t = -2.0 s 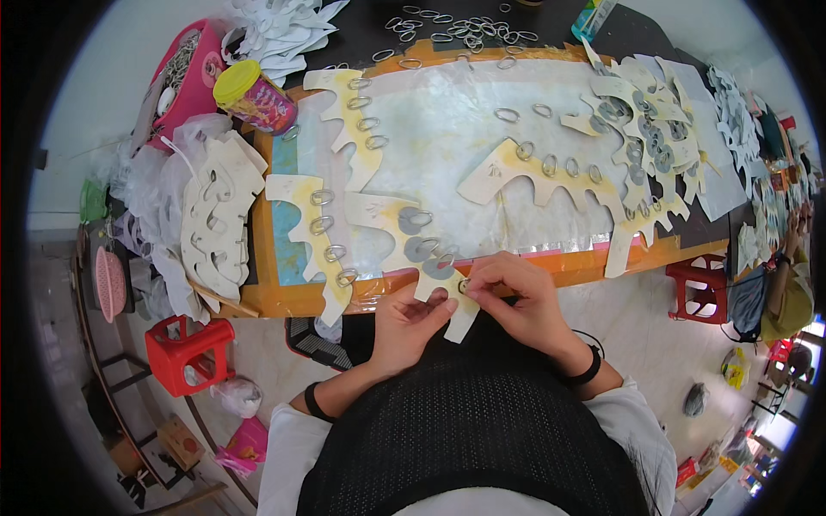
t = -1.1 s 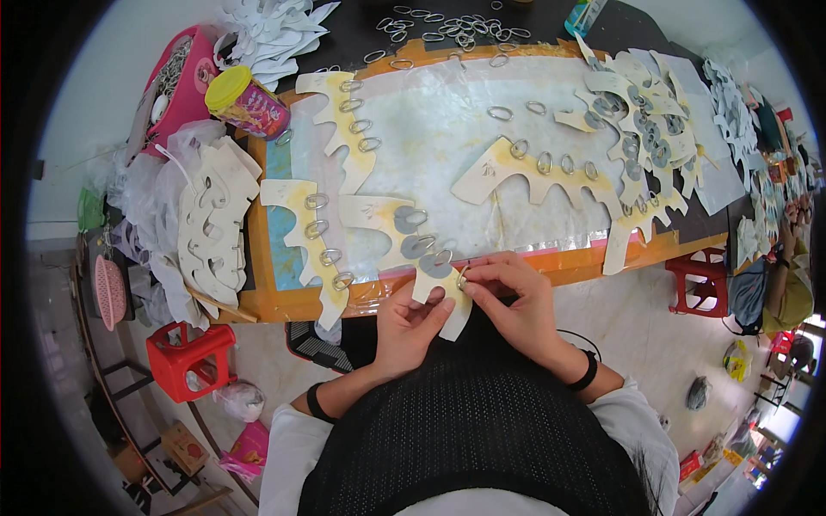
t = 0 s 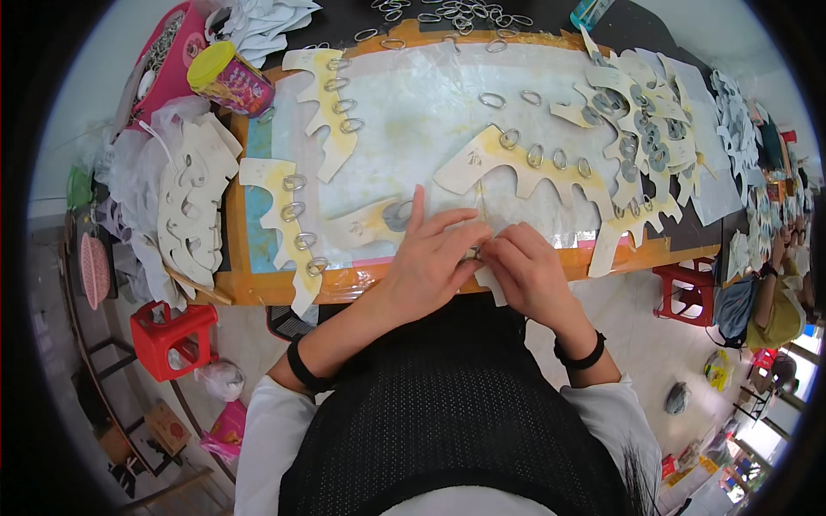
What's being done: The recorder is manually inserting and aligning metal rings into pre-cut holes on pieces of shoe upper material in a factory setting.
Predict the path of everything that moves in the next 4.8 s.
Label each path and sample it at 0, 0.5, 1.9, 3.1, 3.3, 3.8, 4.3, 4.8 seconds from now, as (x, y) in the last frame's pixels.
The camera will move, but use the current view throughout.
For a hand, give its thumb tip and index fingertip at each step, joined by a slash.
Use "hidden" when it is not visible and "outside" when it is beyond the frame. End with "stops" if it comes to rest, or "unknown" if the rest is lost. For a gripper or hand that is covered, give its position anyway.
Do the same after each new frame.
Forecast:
left hand: (475, 261)/(489, 232) (475, 264)/(479, 258) (469, 267)/(480, 259) (469, 262)/(474, 258) (460, 268)/(471, 257) (453, 264)/(459, 263) (455, 263)/(469, 257) (450, 259)/(453, 255)
right hand: (493, 257)/(493, 248) (512, 269)/(502, 250) (517, 275)/(504, 256) (503, 276)/(495, 250) (496, 279)/(483, 256) (494, 280)/(482, 256) (494, 278)/(484, 253) (485, 277)/(478, 246)

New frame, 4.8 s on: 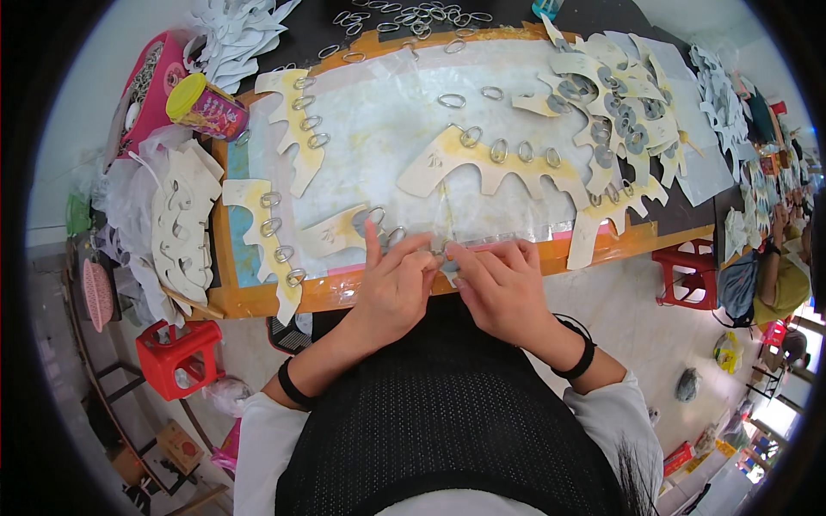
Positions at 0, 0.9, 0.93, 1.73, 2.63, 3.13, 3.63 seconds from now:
cream shoe upper piece with grey tabs and rings: (361, 230) (382, 241) (382, 241) (386, 246) (432, 307) (428, 295) (410, 263)
left hand: (433, 263)/(434, 259) (428, 289)/(447, 271) (427, 291)/(446, 271) (425, 297)/(447, 271) (445, 329)/(438, 314) (442, 305)/(430, 298) (380, 318)/(392, 306)
right hand: (470, 279)/(458, 247) (472, 298)/(463, 264) (473, 300)/(464, 265) (488, 296)/(480, 268) (473, 309)/(464, 247) (446, 268)/(450, 276) (468, 230)/(465, 246)

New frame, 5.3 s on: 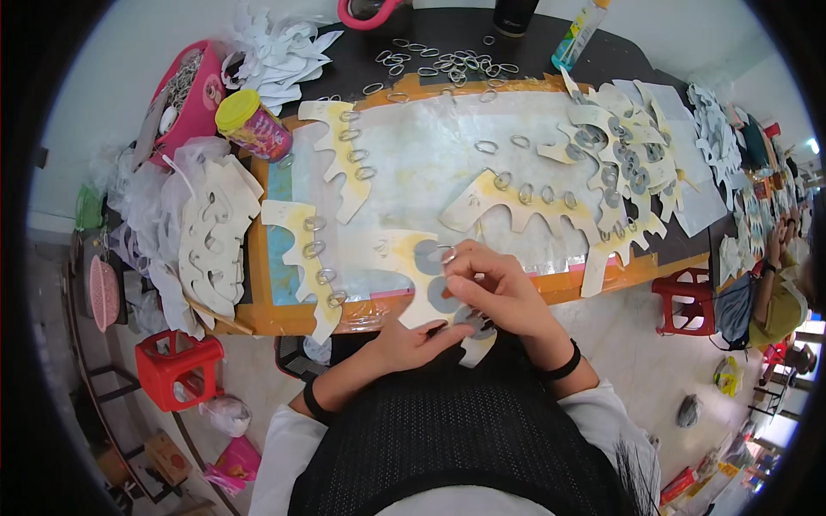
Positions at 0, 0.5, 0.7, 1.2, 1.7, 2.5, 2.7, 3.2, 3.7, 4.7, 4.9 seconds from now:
cream shoe upper piece with grey tabs and rings: (431, 281) (437, 267) (491, 264) (486, 291) (665, 312) (629, 156) stops
cream shoe upper piece with yellow glue and rings: (345, 157) (345, 157) (345, 157) (345, 157) (345, 157) (345, 157) (344, 158) (383, 232) (394, 245) stops
oval metal ring: (365, 173) (365, 173) (365, 173) (365, 173) (365, 173) (365, 173) (365, 173) (423, 252) (432, 270) (436, 280) (438, 288)
left hand: (470, 332)/(466, 306) (437, 307)/(442, 277) (439, 295)/(458, 270) (469, 297)/(457, 300) (484, 324)/(473, 287) (427, 237)/(419, 207) (370, 224)/(366, 201) (425, 293)/(411, 281) (415, 279)/(414, 266) (403, 280)/(400, 268) (407, 280)/(404, 269)
right hand: (454, 282)/(450, 280) (468, 257)/(458, 240) (513, 228)/(467, 219) (542, 231)/(536, 243) (750, 297)/(689, 289) (565, 262)/(573, 250) (509, 278)/(512, 264) (435, 270)/(448, 247) (448, 285)/(457, 263) (446, 284)/(442, 262) (454, 292)/(455, 281)

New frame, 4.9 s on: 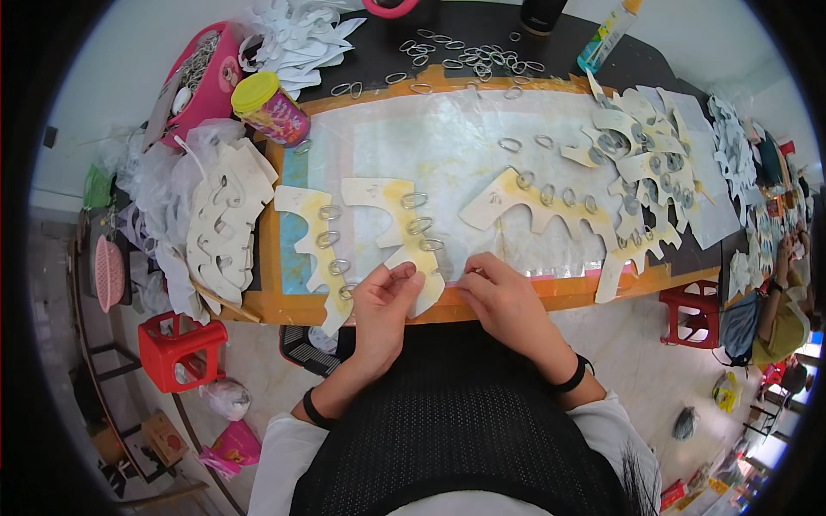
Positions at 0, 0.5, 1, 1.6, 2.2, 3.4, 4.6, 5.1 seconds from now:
cream shoe upper piece with yellow glue and rings: (410, 235) (413, 236) (415, 238) (428, 250) stops
oval metal ring: (454, 284) (454, 276) (454, 269) (474, 272) (513, 258) (516, 264) stops
left hand: (420, 273)/(417, 262) (432, 277)/(427, 254) (436, 276)/(429, 249) (465, 311)/(460, 272) (504, 275)/(514, 245) (494, 281)/(497, 278) (498, 278)/(505, 269) (488, 285)/(493, 276)
right hand: (467, 288)/(468, 277) (463, 270)/(469, 261) (459, 267)/(465, 263) (482, 271)/(484, 266) (518, 275)/(522, 267) (535, 299)/(527, 278) (531, 306)/(529, 289) (522, 302)/(516, 275)

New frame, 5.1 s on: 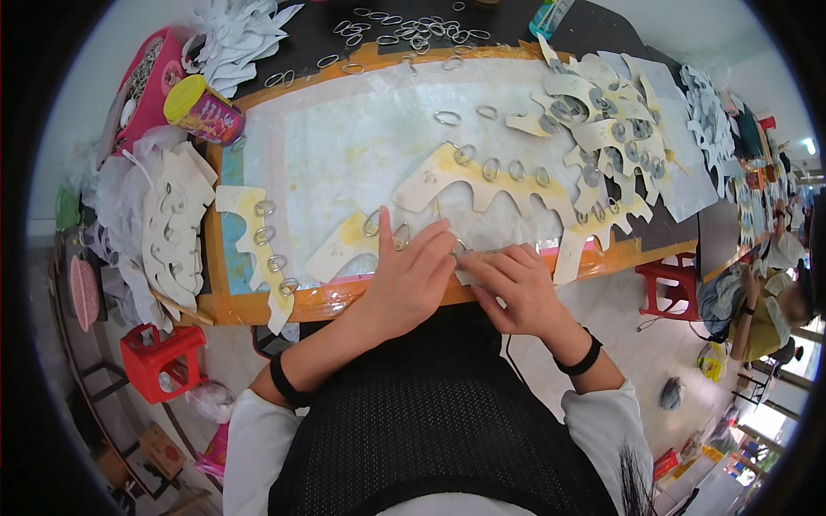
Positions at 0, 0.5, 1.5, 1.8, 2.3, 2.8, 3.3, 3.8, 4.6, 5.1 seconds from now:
cream shoe upper piece with yellow glue and rings: (365, 237) (369, 236) (358, 238) (361, 238) (369, 236) (364, 238) (405, 281) (392, 277) (413, 196) (408, 210)
oval metal ring: (460, 249) (463, 249) (456, 248) (455, 250) (456, 247) (459, 257) (436, 277) (427, 276) (461, 200) (445, 221)
left hand: (444, 268)/(448, 259) (444, 264)/(452, 256) (440, 266)/(448, 254) (440, 286)/(451, 270) (438, 279)/(450, 264) (449, 259)/(451, 245) (428, 283)/(427, 234) (420, 287)/(405, 225) (372, 216)/(346, 186) (445, 283)/(450, 290)
right hand: (482, 284)/(471, 257) (480, 277)/(472, 251) (472, 270)/(469, 260) (471, 288)/(473, 272) (482, 252)/(490, 241) (475, 261)/(481, 252) (462, 278)/(449, 275) (447, 268)/(444, 278) (477, 200)/(472, 220) (456, 225)/(458, 245)

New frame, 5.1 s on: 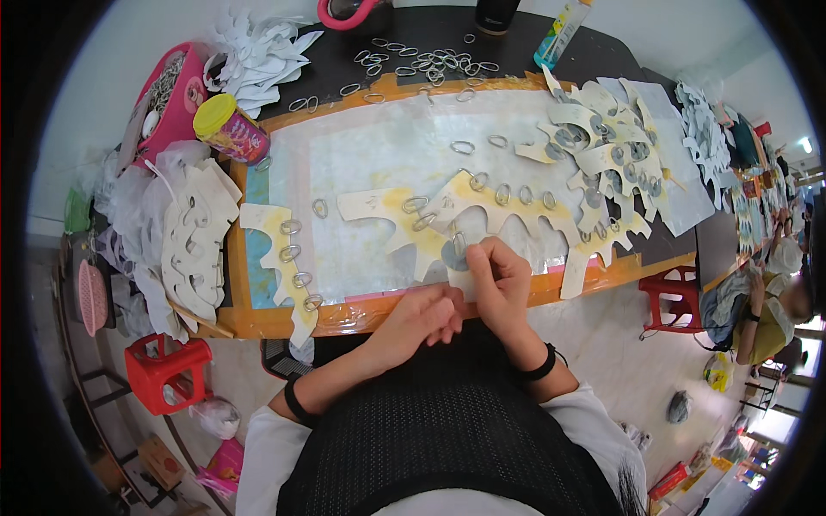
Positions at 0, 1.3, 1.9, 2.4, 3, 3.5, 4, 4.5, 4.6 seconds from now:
cream shoe upper piece with yellow glue and rings: (425, 232) (381, 271) (380, 270) (385, 274) (384, 269) (387, 261) (385, 263) (390, 273) (392, 268)
oval metal ring: (460, 243) (422, 260) (421, 258) (424, 262) (426, 260) (427, 257) (429, 264) (436, 271) (437, 279)
left hand: (460, 301)/(464, 307) (419, 256)/(420, 269) (416, 258)/(422, 265) (423, 276)/(426, 271) (422, 266)/(424, 268) (413, 258)/(421, 257) (405, 272)/(413, 261) (409, 276)/(412, 263) (421, 279)/(428, 269)
right hand: (470, 246)/(472, 265) (440, 273)/(444, 263) (440, 263)/(445, 256) (441, 272)/(442, 273) (441, 271)/(442, 274) (438, 268)/(443, 275) (442, 286)/(440, 292) (444, 279)/(451, 289) (443, 288)/(448, 295)

